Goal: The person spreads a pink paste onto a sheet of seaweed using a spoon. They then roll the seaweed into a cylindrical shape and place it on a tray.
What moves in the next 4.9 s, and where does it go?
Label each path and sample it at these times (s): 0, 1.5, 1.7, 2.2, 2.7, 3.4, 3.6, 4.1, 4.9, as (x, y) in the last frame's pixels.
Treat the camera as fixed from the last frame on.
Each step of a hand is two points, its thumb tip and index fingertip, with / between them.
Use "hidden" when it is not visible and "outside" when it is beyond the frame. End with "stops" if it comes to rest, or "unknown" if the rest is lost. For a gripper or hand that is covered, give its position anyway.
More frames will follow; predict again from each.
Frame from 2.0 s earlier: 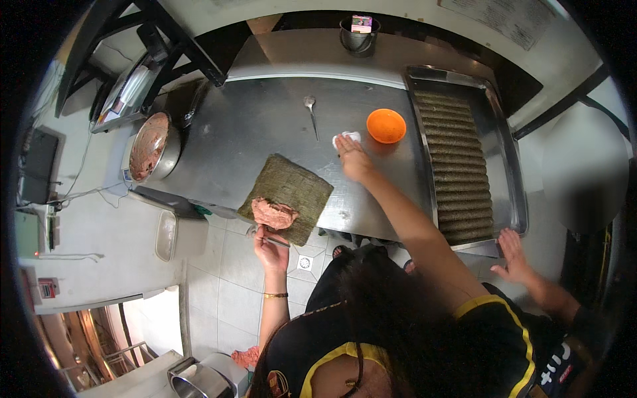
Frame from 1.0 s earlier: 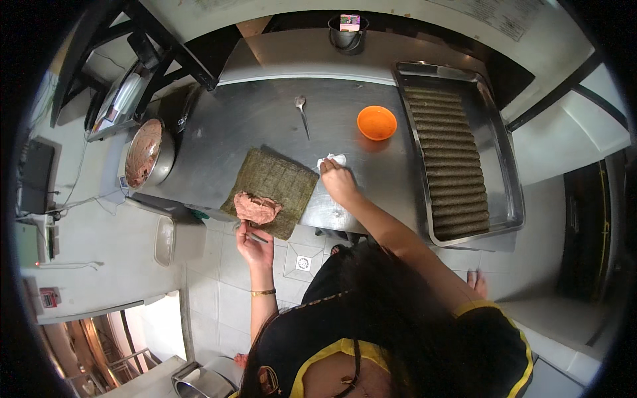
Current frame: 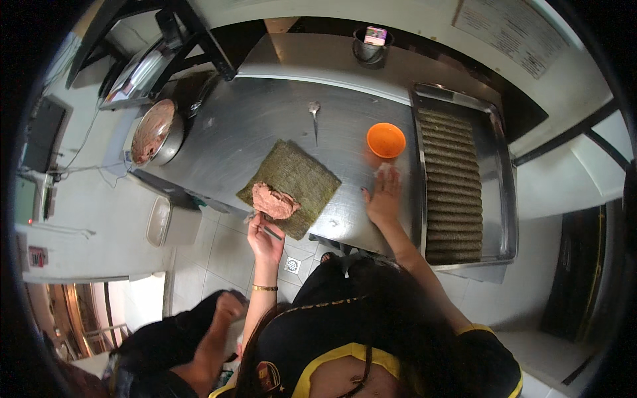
seaweed sheet with pink paste: (290, 188) (304, 201) (307, 200) (315, 201) (313, 204) (342, 200) (342, 201) (346, 198) (349, 196)
metal spoon: (262, 226) (269, 234) (272, 229) (284, 223) (289, 219) (369, 180) (371, 183) (374, 185) (373, 190)
crumpled white tissue: (384, 171) (313, 141) stops
steel tray of seaweed rolls: (465, 179) (461, 161) (466, 160) (458, 160) stops
left hand: (259, 214)/(260, 215) (270, 222)/(272, 221) (274, 220)/(280, 210) (284, 217)/(301, 207) (278, 212)/(304, 206) (305, 196)/(324, 189) (305, 195)/(323, 190) (314, 192)/(328, 186) (317, 187)/(323, 186)
right hand: (366, 189)/(384, 171) (526, 181)/(527, 182) (531, 182)/(535, 182) (315, 233)/(306, 209) (292, 229)/(286, 209) (374, 195)/(368, 195) (375, 196)/(369, 199) (379, 198)/(374, 202) (380, 204)/(374, 206)

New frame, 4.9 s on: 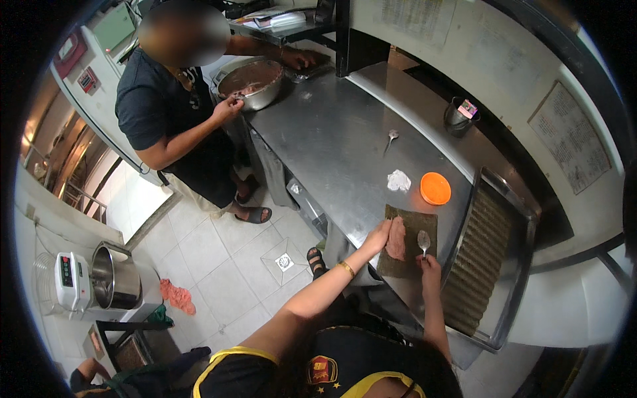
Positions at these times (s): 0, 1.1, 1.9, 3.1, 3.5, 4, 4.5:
metal spoon: (424, 248) (402, 246) (403, 263) (406, 226) (397, 235) (410, 219) (400, 225)
left hand: (390, 222)/(390, 222) (373, 253)/(378, 243) (372, 253)/(377, 243) (376, 223)/(378, 219) stops
right hand: (423, 261)/(418, 260) (417, 253)/(412, 250) (418, 275)/(412, 261) (415, 241)/(412, 229) (406, 247)/(406, 238) (415, 234)/(416, 226) (409, 234)/(409, 229)

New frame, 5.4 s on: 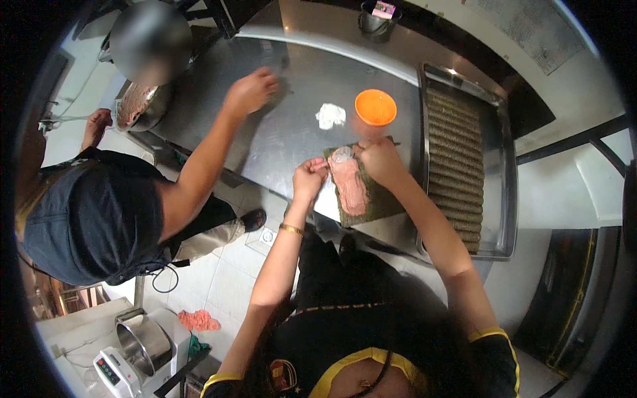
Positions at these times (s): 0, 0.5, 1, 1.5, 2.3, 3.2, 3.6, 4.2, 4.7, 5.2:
metal spoon: (350, 153) (347, 145) (371, 171) (370, 171) (370, 170) (366, 178) (323, 118) (378, 179) (372, 176) (360, 204)
left hand: (324, 169)/(322, 160) (324, 167)/(323, 161) (329, 167)/(326, 162) (323, 172)/(321, 165) (323, 172)/(320, 164) (318, 175)/(316, 169) (313, 172)/(317, 168) (325, 181)/(328, 179) (335, 208)/(334, 197) (333, 208)/(337, 199)
right hand: (362, 156)/(363, 154) (363, 154)/(361, 149) (388, 183)/(382, 172) (385, 184)/(378, 172) (385, 184)/(380, 172) (379, 174)/(375, 164) (319, 105)/(323, 130) (390, 187)/(393, 178) (387, 187)/(387, 180) (379, 210)/(372, 199)

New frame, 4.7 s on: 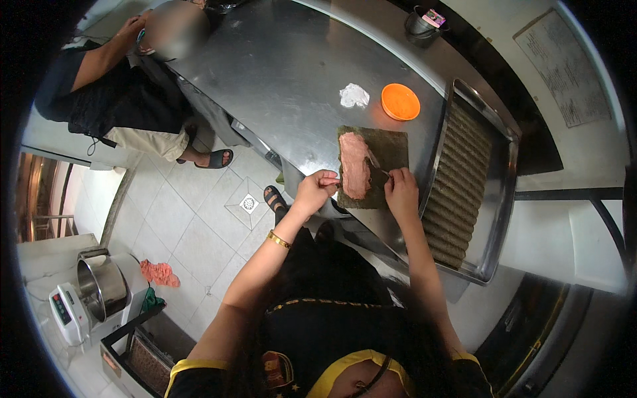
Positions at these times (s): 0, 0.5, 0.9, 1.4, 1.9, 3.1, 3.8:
metal spoon: (378, 165) (362, 188) (372, 198) (367, 169) (372, 153) (369, 130) (362, 134)
left hand: (333, 188)/(335, 176) (330, 186)/(337, 178) (331, 187)/(337, 178) (329, 165)/(331, 157) (328, 156)/(330, 147) (334, 136)/(336, 132) (332, 136)/(334, 132)
right hand: (391, 181)/(392, 174) (380, 199)/(375, 187) (390, 212)/(385, 200) (381, 182)/(377, 171) (386, 165)/(384, 155) (380, 139)/(377, 133) (375, 140)/(371, 131)

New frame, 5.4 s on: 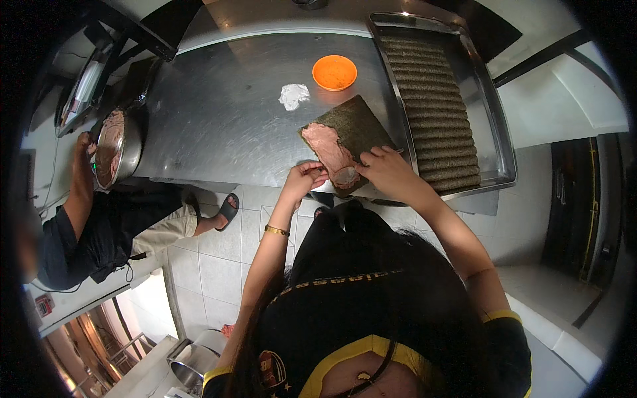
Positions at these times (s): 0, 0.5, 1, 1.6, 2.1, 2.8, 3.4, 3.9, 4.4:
metal spoon: (352, 172) (365, 169) (341, 139) (329, 122) (324, 105) (321, 109) (310, 111) stops
left hand: (318, 169)/(323, 163) (313, 161)/(316, 154) (311, 152)/(312, 145) (311, 152)/(312, 146) (306, 147)/(306, 141) (302, 139)/(300, 135) stops
right hand: (369, 173)/(367, 168) (385, 169)/(377, 163) (357, 140)/(348, 136) (338, 120)/(340, 119) (333, 104)/(335, 99) (331, 99)/(334, 99) (316, 103)/(315, 105) (321, 101)/(324, 101) (316, 102)/(318, 102)

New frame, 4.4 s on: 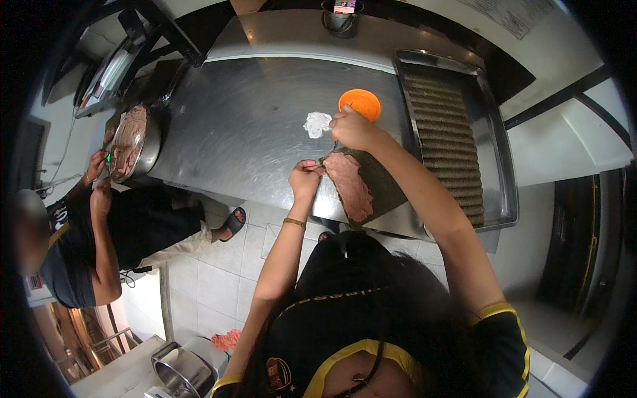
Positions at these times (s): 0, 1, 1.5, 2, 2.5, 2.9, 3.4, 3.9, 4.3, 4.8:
metal spoon: (334, 145) (366, 176) (369, 165) (342, 147) (335, 142) (339, 145) (349, 138) (353, 142) (354, 144) (365, 173)
right hand: (338, 137)/(340, 137) (384, 189)/(373, 178) (388, 170)/(377, 163) (354, 145)/(355, 143) (348, 141)/(350, 140) (352, 140)/(350, 140) (358, 132)/(356, 127) (362, 131)/(364, 132) (362, 138)/(361, 137) (381, 183)/(371, 173)

